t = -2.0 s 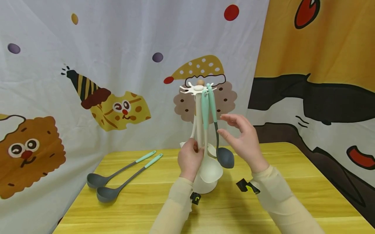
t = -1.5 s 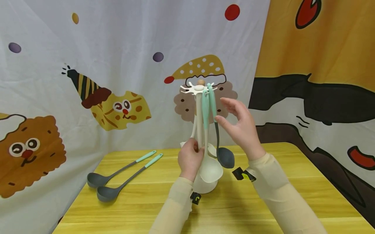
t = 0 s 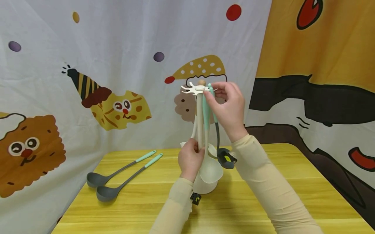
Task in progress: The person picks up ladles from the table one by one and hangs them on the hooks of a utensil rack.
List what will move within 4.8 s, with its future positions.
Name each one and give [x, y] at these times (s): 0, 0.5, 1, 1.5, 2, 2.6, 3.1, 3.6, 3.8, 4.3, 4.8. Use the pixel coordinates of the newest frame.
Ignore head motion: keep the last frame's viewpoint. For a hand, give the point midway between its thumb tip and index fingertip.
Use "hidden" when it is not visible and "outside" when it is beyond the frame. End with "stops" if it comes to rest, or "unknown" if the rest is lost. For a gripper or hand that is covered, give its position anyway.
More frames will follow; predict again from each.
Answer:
left hand: [202, 148] [202, 148] [201, 148] [198, 146] [193, 146] [187, 147] [182, 150] [175, 154] [171, 156] [162, 159] [154, 162]

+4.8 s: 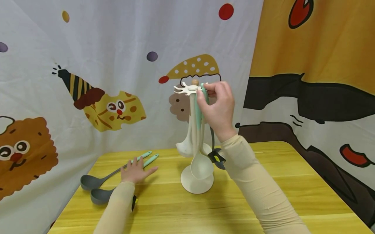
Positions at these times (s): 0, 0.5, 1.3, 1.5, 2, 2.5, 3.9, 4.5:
gray ladle with mint handle: [124, 181] [124, 181] [126, 180] [126, 180] [127, 179] [133, 172] [148, 160] [156, 153]
left hand: [149, 163] [145, 167] [136, 175] [134, 174] [136, 174] [143, 168] [156, 157] [159, 151]

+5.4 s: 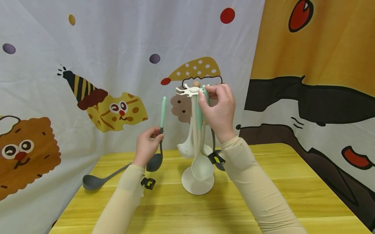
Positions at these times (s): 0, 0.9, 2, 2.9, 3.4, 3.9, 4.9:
gray ladle with mint handle: [161, 135] [166, 126] [175, 124] [181, 128] stops
left hand: [164, 134] [169, 125] [177, 124] [183, 128] [184, 128] [185, 129] [183, 131]

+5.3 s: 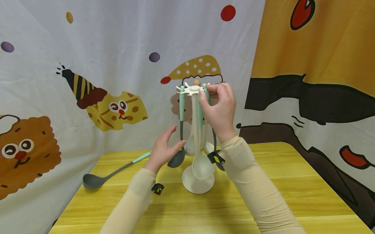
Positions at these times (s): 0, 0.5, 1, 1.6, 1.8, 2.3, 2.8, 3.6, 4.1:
left hand: [181, 133] [182, 141] [180, 147] unknown

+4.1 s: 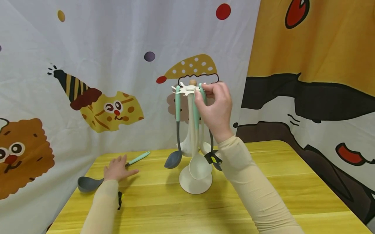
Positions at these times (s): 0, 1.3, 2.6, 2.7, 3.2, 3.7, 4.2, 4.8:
gray ladle with mint handle: [113, 172] [113, 172] [117, 175] [117, 174] [119, 169] [124, 164] [129, 161] [132, 157]
left hand: [132, 164] [122, 169] [121, 174] [122, 173] [125, 169] [130, 164] [133, 160] [135, 156]

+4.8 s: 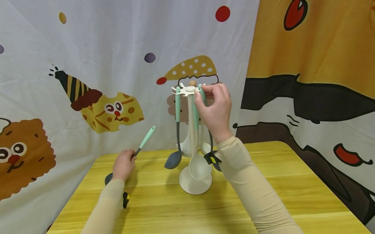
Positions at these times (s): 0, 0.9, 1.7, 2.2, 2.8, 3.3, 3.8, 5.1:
gray ladle with mint handle: [132, 157] [139, 143] [144, 136] [150, 134] [161, 135] [165, 136] [167, 135] [176, 138]
left hand: [136, 156] [140, 144] [145, 138] [152, 137] [164, 139] [168, 139] [169, 140] [178, 142]

